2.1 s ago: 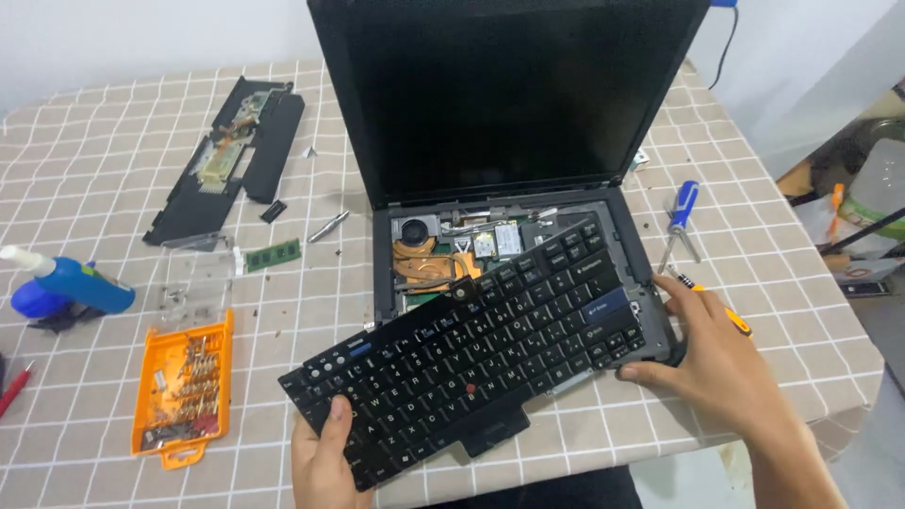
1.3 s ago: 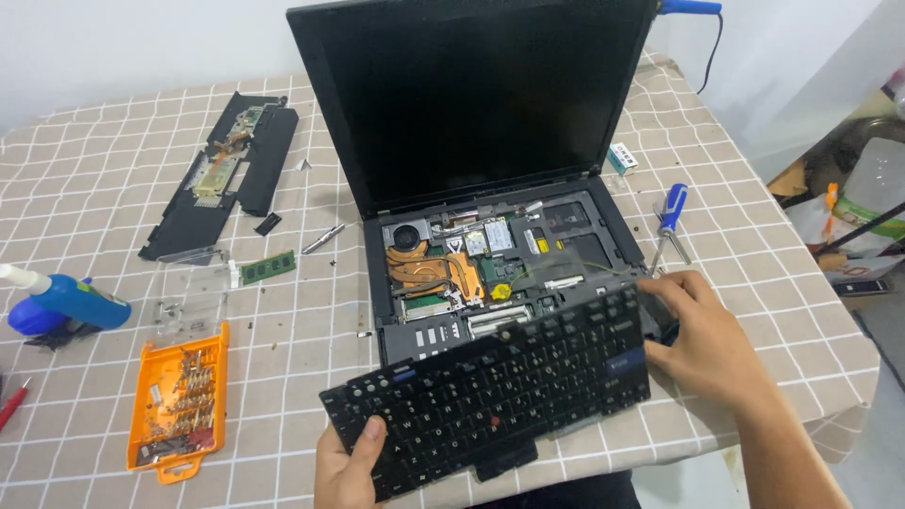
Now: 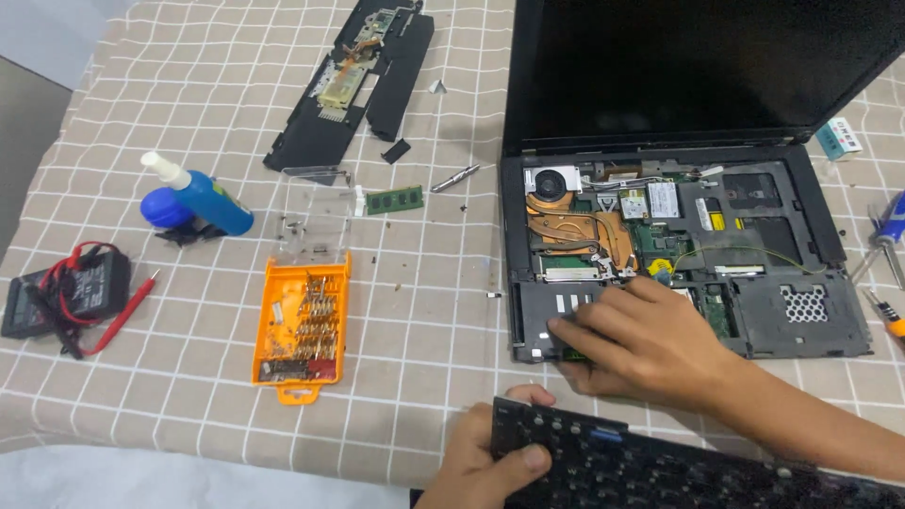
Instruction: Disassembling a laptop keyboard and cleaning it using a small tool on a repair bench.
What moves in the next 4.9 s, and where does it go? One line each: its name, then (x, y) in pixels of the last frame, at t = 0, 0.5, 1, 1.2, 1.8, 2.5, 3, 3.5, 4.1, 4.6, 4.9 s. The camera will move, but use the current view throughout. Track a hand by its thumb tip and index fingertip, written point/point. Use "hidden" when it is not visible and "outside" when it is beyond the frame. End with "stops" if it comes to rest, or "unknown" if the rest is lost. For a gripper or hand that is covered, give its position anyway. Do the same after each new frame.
black laptop keyboard: (693, 478) (662, 444) (710, 453) (691, 453) (675, 449) (666, 403) (667, 392) (661, 383) (660, 389) (798, 341) (791, 329)
black laptop with exposed motherboard: (662, 158) (663, 109) (687, 100) (692, 104) (695, 96) (683, 111) stops
blue cleaning cloth: hidden hidden (704, 294) (766, 286) (780, 277) (802, 281) (804, 278) (764, 287) (776, 292) (801, 292) (816, 292)
left hand: (545, 450)/(553, 426) (551, 443)/(552, 397) (533, 422)/(536, 402) (525, 415)/(512, 392) (529, 404)/(542, 395) (538, 370)/(502, 308) (611, 379)/(625, 307) (641, 409)/(652, 306) (600, 468)/(680, 358) (637, 412)/(691, 300) (632, 419)/(687, 291)
right hand: (561, 357)/(554, 325) (536, 276)/(537, 252) (670, 303)/(680, 255) (726, 296)/(743, 251) (734, 277)/(764, 230) (805, 267)/(794, 227) (831, 241)/(839, 242) (747, 278)/(755, 262) (812, 264)/(797, 262) (792, 240)/(824, 260) (733, 390)/(727, 354)

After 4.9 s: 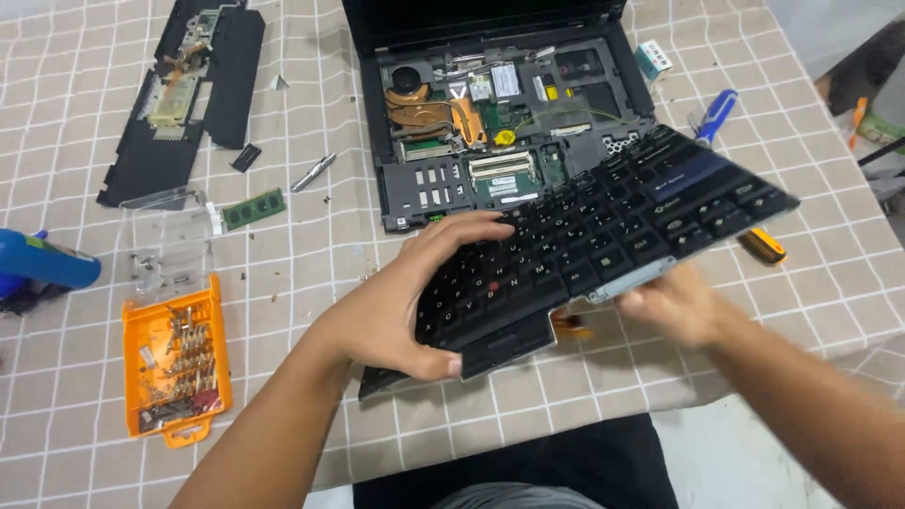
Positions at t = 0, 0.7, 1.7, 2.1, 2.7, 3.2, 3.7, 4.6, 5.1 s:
black laptop keyboard: (573, 247) (549, 284) (525, 320) (529, 322) (525, 325) (533, 327) (538, 326) (532, 324) (515, 308)
blue cleaning cloth: (648, 207) (677, 199) (638, 201) (622, 221) (537, 244) (539, 249) (534, 274) (479, 293) (450, 311)
left hand: (464, 366)/(508, 235) (485, 383)/(529, 264) (487, 408)/(532, 303) (512, 386)/(528, 280) (513, 391)/(519, 259) (494, 305)/(500, 215) (470, 287)/(500, 222) (448, 263)/(494, 224) (436, 218)/(474, 191)
right hand: (602, 311)/(595, 280) (653, 341)/(646, 316) (660, 238)/(663, 180) (633, 227)/(645, 210) (546, 271)/(550, 255) (549, 277)/(547, 266) (550, 298)/(548, 290) (485, 330)/(500, 327) (452, 340)/(451, 341)

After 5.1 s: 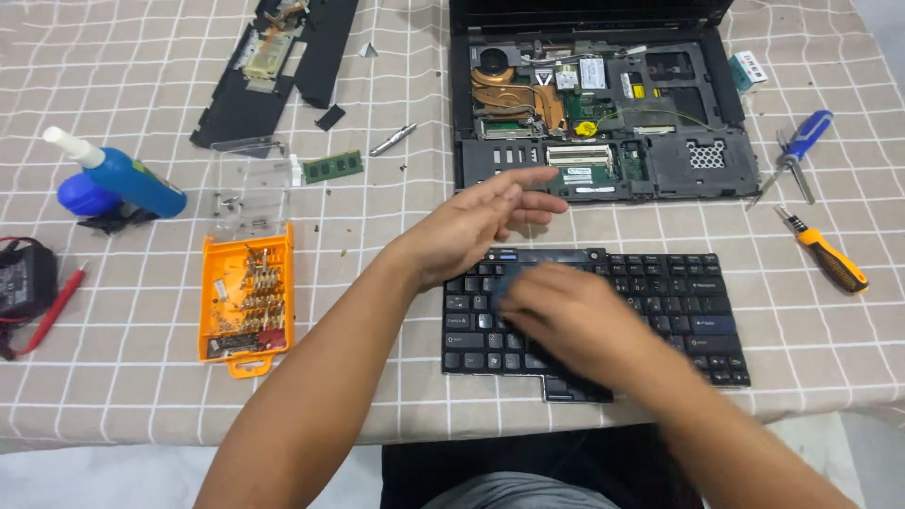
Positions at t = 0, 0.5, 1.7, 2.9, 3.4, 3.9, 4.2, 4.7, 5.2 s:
black laptop with exposed motherboard: (587, 45) (587, 45) (587, 45) (602, 36) (615, 71) (612, 85) (612, 85) (612, 85) (619, 67)
blue cleaning cloth: (505, 290) (538, 205) (365, 224) stops
small blue brush with black and yellow handle: hidden hidden hidden hidden outside outside (683, 12) outside (659, 92)
left hand: (514, 193)/(553, 172) (510, 186)/(545, 173) (349, 119)/(404, 71) (501, 205)/(494, 165) (495, 192)/(485, 160) (495, 199)/(487, 162) (505, 206)/(486, 162) (501, 203)/(487, 154) (495, 189)/(489, 153)
right hand: (509, 316)/(509, 316) (546, 216)/(548, 197) (382, 119)/(345, 64) outside (689, 24)/(674, 1) outside (694, 10)/(673, 13) outside (721, 72)/(705, 61)

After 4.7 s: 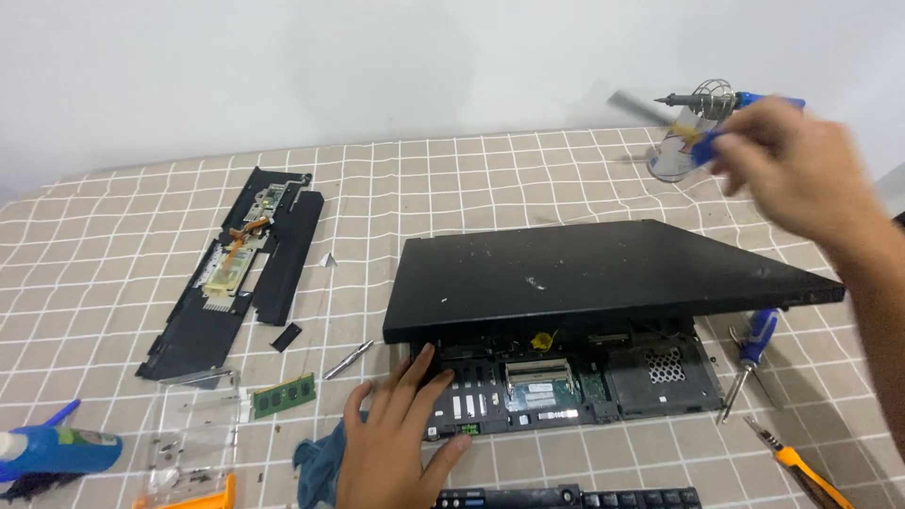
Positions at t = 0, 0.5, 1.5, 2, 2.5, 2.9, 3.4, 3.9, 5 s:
black laptop with exposed motherboard: (566, 304) (567, 329) (538, 287) (536, 272) (533, 267) (530, 278) (537, 285) (554, 290) (541, 246)
small blue brush with black and yellow handle: (679, 129) (605, 388) (545, 99) (543, 79) (542, 60) (541, 46) (538, 126) (593, 412) (572, 481)
left hand: (468, 432)/(451, 374) (458, 432)/(451, 385) (458, 429)/(452, 389) (461, 430)/(451, 389) (462, 431)/(453, 387) (462, 431)/(450, 385) (462, 430)/(451, 383) (395, 396)/(396, 360) (404, 237)/(416, 234)
right hand: (721, 143)/(721, 143) (663, 380)/(645, 364) (594, 105)/(605, 95) unknown

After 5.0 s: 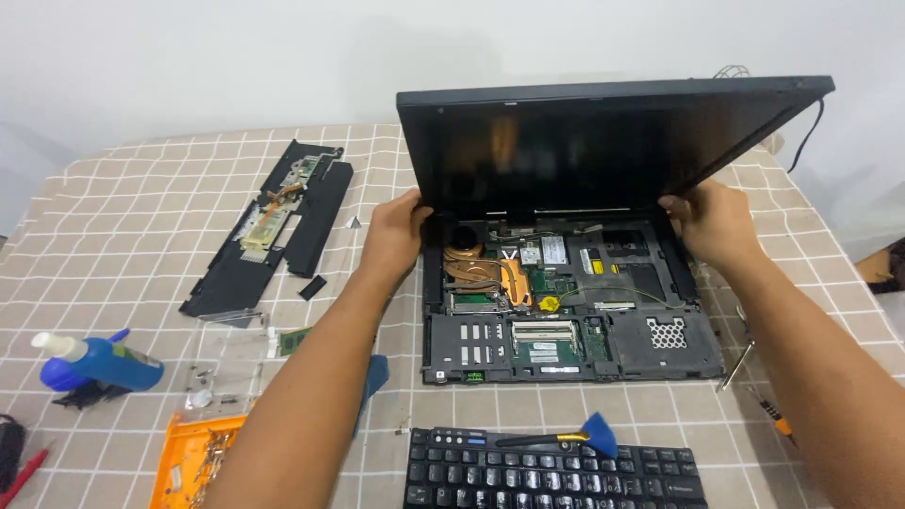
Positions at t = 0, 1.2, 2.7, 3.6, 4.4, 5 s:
left hand: (422, 205)/(434, 203) (423, 167)/(427, 170) (421, 212)/(424, 201) (425, 209)/(435, 190) (427, 209)/(435, 199) (426, 220)/(430, 212)
right hand: (667, 199)/(678, 205) (667, 196)/(683, 178) (665, 199)/(681, 185) (652, 205)/(681, 179) (650, 209)/(681, 186) (651, 205)/(689, 177)

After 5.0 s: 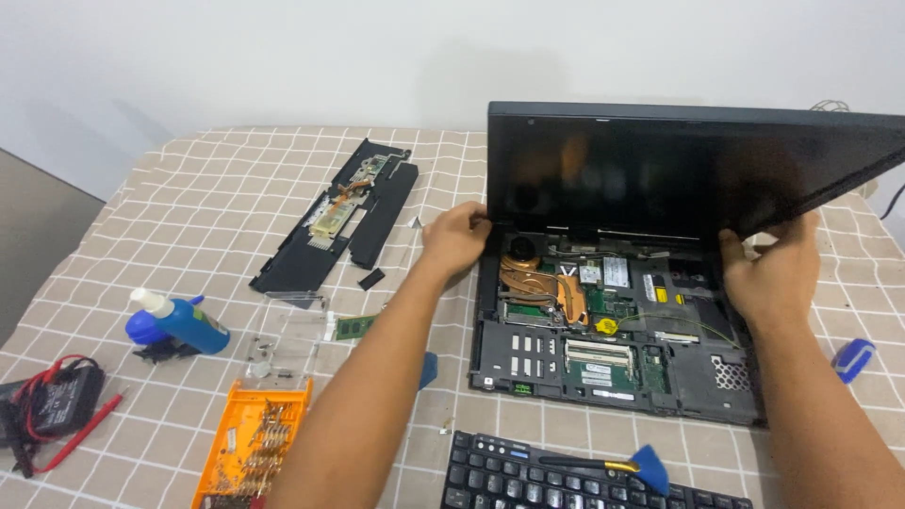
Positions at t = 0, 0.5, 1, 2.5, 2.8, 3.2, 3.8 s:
black laptop with exposed motherboard: (615, 243) (600, 246) (600, 256) (592, 237) (592, 236) (587, 241) (582, 248)
left hand: (490, 224)/(494, 217) (496, 227)/(488, 228) (481, 249)/(488, 220) (481, 237)/(479, 216) (485, 233)/(481, 217) (478, 240)/(476, 221) (476, 241)/(473, 218)
right hand: (728, 234)/(776, 209) (606, 235)/(605, 224) (506, 219)/(507, 224) (486, 212)/(497, 202) (490, 214)/(495, 206) (505, 209)/(484, 215) (478, 226)/(485, 227)

